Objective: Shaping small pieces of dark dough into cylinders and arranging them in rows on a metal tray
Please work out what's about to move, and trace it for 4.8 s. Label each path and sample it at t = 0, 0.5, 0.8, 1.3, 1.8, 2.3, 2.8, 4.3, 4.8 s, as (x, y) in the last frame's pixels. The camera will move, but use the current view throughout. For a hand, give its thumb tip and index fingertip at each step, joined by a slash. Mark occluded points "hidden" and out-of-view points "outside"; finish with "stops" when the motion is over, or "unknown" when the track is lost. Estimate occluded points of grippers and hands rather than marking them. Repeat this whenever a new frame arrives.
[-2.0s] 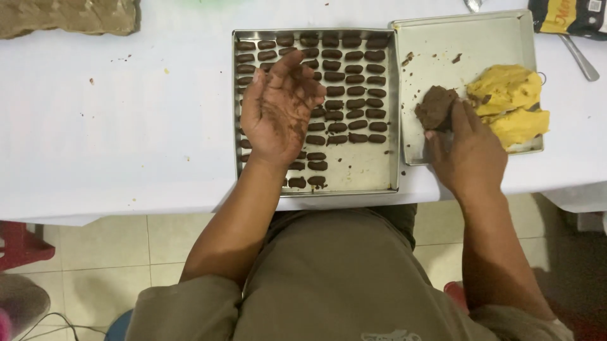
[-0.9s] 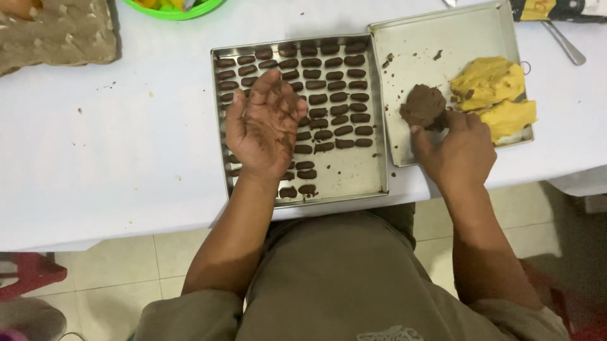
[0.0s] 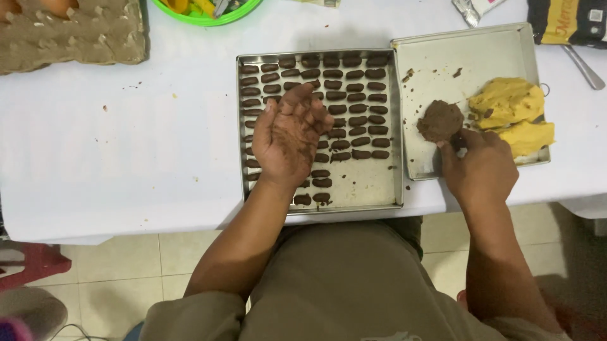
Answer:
small piece of dark dough: (459, 143) (455, 157) (466, 165) (463, 159) (461, 166) (459, 160) (467, 149) hidden hidden
left hand: (271, 104)/(309, 88) (270, 104)/(310, 88) (266, 108)/(305, 94) (265, 105)/(305, 90) (241, 109)/(299, 98) (249, 102)/(302, 95) (275, 100)/(324, 89) (269, 87)/(334, 80) (258, 96)/(323, 83)
right hand: (444, 144)/(457, 139) (436, 152)/(450, 146) (441, 156)/(452, 155) (441, 147)/(447, 155) (439, 160)/(451, 153) (436, 161)/(446, 154) (437, 134)/(457, 117) (309, 196)/(301, 150) (310, 199)/(297, 150)

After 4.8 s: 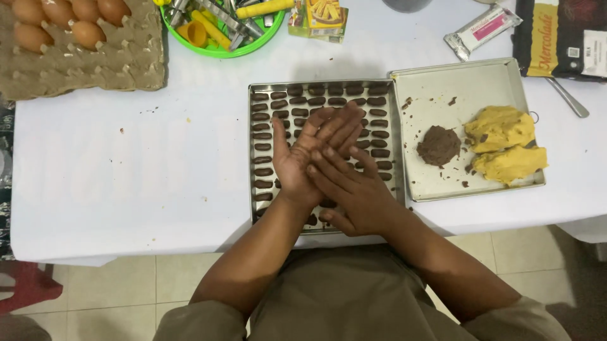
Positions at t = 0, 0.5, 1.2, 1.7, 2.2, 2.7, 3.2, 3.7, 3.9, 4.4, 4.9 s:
left hand: (270, 121)/(331, 109) (271, 121)/(333, 109) (255, 117)/(318, 95) (271, 116)/(346, 99) (264, 120)/(333, 93) (249, 123)/(313, 89) (256, 123)/(320, 94) (245, 131)/(309, 95) (241, 129)/(299, 95) (246, 127)/(301, 103) (248, 133)/(307, 102)
right hand: (318, 217)/(306, 170) (316, 204)/(312, 160) (314, 224)/(298, 182) (310, 212)/(297, 169) (322, 190)/(310, 143) (323, 194)/(311, 146) (316, 214)/(295, 184) (329, 180)/(314, 144) (318, 201)/(299, 168) (320, 212)/(298, 180) (325, 180)/(315, 140)

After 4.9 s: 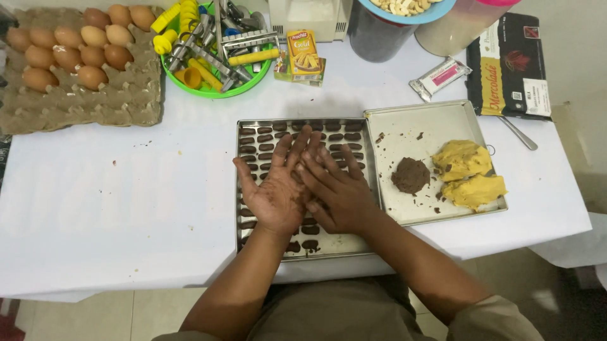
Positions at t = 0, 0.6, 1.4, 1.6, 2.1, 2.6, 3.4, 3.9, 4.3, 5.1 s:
left hand: (235, 163)/(288, 135) (238, 160)/(290, 134) (240, 155)/(293, 131) (241, 158)/(294, 133) (247, 159)/(302, 140) (281, 143)/(337, 145) (278, 144)/(337, 141) (274, 144)/(334, 140) (274, 146)/(334, 142) (282, 147)/(335, 143)
right hand: (305, 205)/(295, 168) (299, 234)/(280, 201) (300, 234)/(280, 198) (305, 214)/(294, 174) (303, 224)/(289, 194) (306, 209)/(296, 192) (300, 207)/(299, 179) (305, 202)/(303, 179) stops

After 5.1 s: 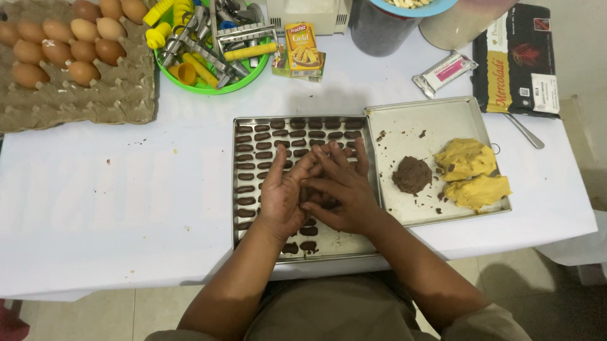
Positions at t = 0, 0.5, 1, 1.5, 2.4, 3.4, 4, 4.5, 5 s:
small piece of dark dough: hidden hidden hidden hidden hidden (278, 182) (288, 187) (289, 188) (278, 180)
left hand: (277, 146)/(333, 142) (276, 144)/(334, 140) (275, 145)/(331, 140) (251, 152)/(305, 132) (233, 154)/(291, 122) (218, 152)/(279, 112) (230, 149)/(299, 120) (234, 148)/(300, 120) (224, 150)/(277, 119)
right hand: (300, 203)/(302, 183) (301, 200)/(301, 182) (302, 199)/(301, 182) (300, 219)/(285, 185) (288, 231)/(271, 189) (317, 185)/(302, 164) (308, 181)/(308, 181) (311, 178)/(316, 178) (324, 158)/(333, 156)

